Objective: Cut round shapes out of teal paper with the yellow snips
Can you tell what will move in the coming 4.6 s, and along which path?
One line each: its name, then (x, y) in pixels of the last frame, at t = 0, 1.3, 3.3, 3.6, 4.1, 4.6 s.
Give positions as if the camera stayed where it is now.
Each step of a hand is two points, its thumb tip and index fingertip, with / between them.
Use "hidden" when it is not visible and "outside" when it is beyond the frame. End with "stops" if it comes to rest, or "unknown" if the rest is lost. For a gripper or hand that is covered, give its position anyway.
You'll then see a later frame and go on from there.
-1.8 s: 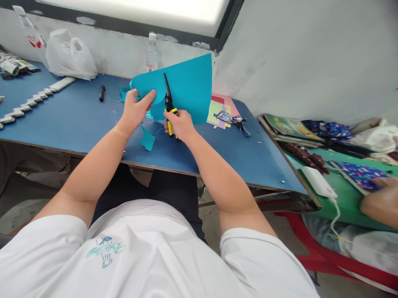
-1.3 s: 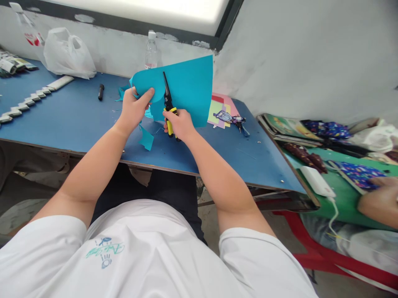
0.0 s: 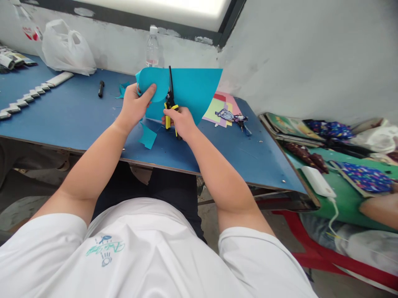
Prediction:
left hand: (156, 83)/(145, 102) (158, 83)/(145, 103) (172, 90)/(166, 102) (146, 74)/(146, 86) (161, 86)/(156, 98) (160, 86)/(149, 102)

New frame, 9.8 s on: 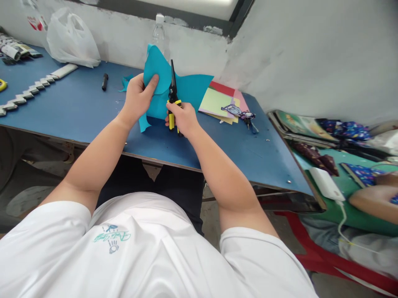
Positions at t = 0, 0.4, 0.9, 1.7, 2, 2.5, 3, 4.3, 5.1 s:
left hand: (160, 72)/(149, 92) (163, 75)/(150, 95) (162, 76)/(150, 94) (160, 76)/(149, 93) (159, 74)/(149, 94) (158, 74)/(149, 93) (158, 77)/(146, 92) (156, 74)/(148, 91) (147, 62)/(146, 88)

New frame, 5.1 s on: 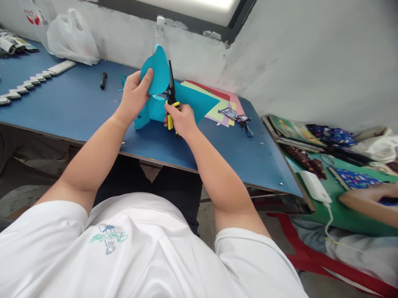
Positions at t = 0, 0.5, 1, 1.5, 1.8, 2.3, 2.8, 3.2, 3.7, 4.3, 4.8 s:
left hand: (148, 62)/(146, 88) (158, 72)/(149, 90) (162, 73)/(148, 93) (164, 74)/(146, 96) (165, 74)/(148, 95) (164, 73)/(147, 95) (163, 74)/(148, 95) (163, 76)/(148, 96) (164, 76)/(146, 95) (161, 75)/(144, 93) (159, 73)/(146, 92)

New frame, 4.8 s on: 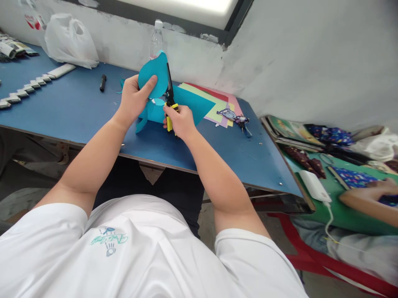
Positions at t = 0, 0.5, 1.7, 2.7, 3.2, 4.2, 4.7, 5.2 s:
left hand: (157, 76)/(145, 94) (154, 73)/(144, 93) (161, 77)/(143, 94) (161, 79)/(144, 97) (158, 74)/(144, 95) (153, 70)/(142, 93) (150, 67)/(141, 90) (156, 69)/(147, 88)

